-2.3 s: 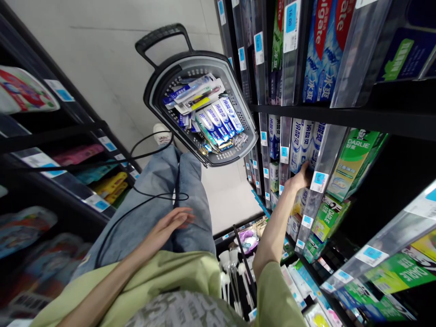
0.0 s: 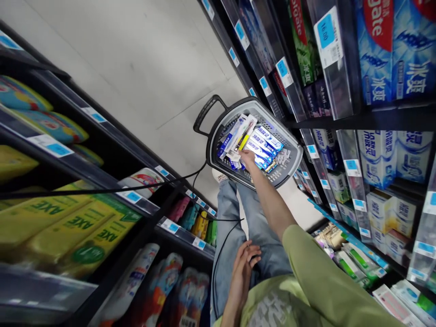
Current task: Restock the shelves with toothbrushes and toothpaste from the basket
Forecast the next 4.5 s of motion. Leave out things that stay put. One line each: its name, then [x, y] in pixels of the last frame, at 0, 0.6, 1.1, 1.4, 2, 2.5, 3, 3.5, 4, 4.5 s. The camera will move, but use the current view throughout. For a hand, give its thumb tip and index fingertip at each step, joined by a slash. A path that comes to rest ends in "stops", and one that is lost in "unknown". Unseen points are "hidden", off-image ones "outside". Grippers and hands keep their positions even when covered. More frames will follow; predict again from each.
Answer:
yellow and white toothbrush pack: [245, 141] [254, 157] [241, 166] [223, 163] [216, 203] hidden hidden hidden hidden hidden
blue and white toothbrush pack: [232, 136] [232, 136] [232, 136] [232, 136] [230, 140] [291, 236] hidden hidden hidden hidden
left hand: [246, 249]/[250, 242] [250, 245]/[253, 237] [245, 194]/[232, 179] [234, 188]/[224, 183] unknown
right hand: [238, 151]/[240, 152] [249, 177]/[253, 171] [239, 199]/[242, 189] [239, 171]/[237, 172] [225, 143]/[230, 140] [282, 277]/[290, 269] unknown

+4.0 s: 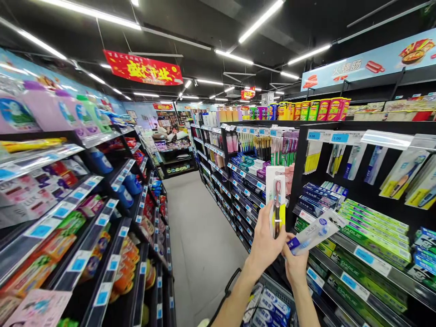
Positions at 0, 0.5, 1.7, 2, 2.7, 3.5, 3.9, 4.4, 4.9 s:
yellow and white toothbrush pack: [276, 200] [278, 200] [278, 205] [281, 208] [280, 210] [292, 210] [309, 207] [322, 175] [323, 171]
blue and white toothbrush pack: [316, 233] [318, 232] [314, 229] [317, 247] [316, 234] [332, 236] [340, 242] [363, 241] [371, 241]
left hand: [279, 225]/[273, 200] [282, 224]/[276, 200] [284, 224]/[279, 210] [293, 230]/[279, 209] [279, 216]/[281, 212] [289, 183]/[281, 174] [311, 177]/[304, 172] [325, 150]/[319, 149] [326, 141]/[322, 136]
right hand: [281, 240]/[282, 236] [285, 240]/[286, 235] [285, 239]/[287, 236] [287, 240]/[290, 245] [288, 239]/[287, 238] [303, 235]/[303, 237] [318, 236]/[316, 237] [342, 236]/[338, 236] [348, 236]/[343, 237]

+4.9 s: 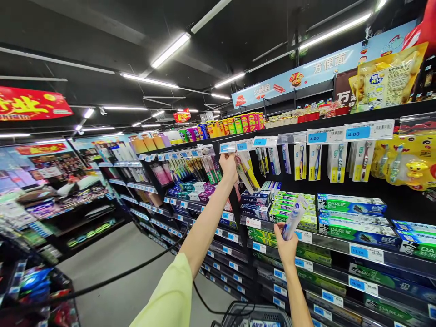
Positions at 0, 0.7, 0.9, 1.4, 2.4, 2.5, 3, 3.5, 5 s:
yellow and white toothbrush pack: [244, 174] [238, 172] [240, 171] [245, 170] [256, 166] [256, 166] [258, 164] [253, 160] [253, 160]
blue and white toothbrush pack: [294, 219] [299, 222] [302, 220] [302, 220] [308, 216] [308, 219] [304, 217] [286, 217] [255, 174]
left hand: [235, 148]/[232, 145] [228, 149]/[227, 145] [228, 149]/[230, 146] [236, 151]/[236, 146] [258, 157]/[254, 151] [260, 157]/[255, 151] [259, 160]/[256, 152] [255, 166]/[256, 165] [244, 165]/[249, 152]
right hand: [276, 224]/[277, 226] [281, 226]/[281, 227] [282, 226]/[281, 227] [284, 226]/[283, 228] [289, 223]/[289, 223] [295, 224]/[292, 226] [305, 225]/[299, 223] [288, 224]/[285, 225] [256, 176]/[256, 175]

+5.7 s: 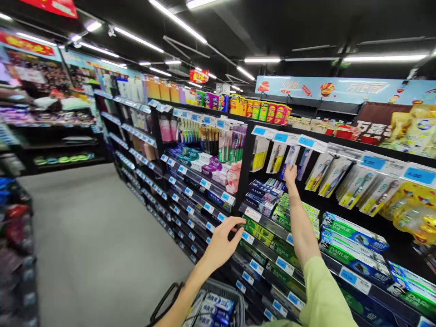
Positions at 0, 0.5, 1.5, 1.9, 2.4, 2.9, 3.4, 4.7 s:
left hand: [243, 228]/[248, 224] [212, 254]/[217, 248] outside outside outside outside outside outside
right hand: [289, 165]/[290, 165] [270, 181]/[271, 172] unknown

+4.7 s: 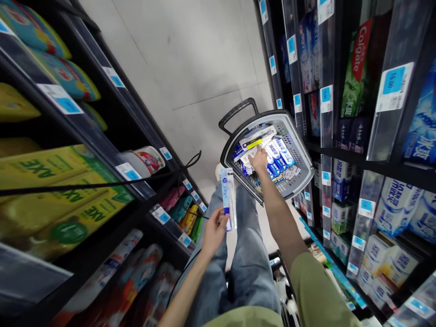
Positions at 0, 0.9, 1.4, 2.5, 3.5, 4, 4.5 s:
light blue toothbrush pack: [228, 199] [248, 225] outside hidden hidden hidden hidden
blue and white toothbrush pack: [255, 156] [280, 185] hidden hidden hidden hidden hidden
left hand: [229, 214]/[229, 209] [250, 245]/[247, 234] outside unknown
right hand: [251, 156]/[258, 148] [283, 191]/[282, 196] outside unknown

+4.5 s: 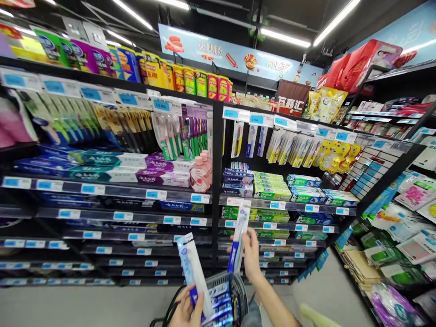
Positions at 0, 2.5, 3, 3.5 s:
blue and white toothbrush pack: [238, 237] [254, 151] [252, 144] [246, 139]
right hand: [244, 232]/[242, 231] [253, 136]/[258, 132] [252, 129]/[254, 130] [233, 176]/[231, 175]

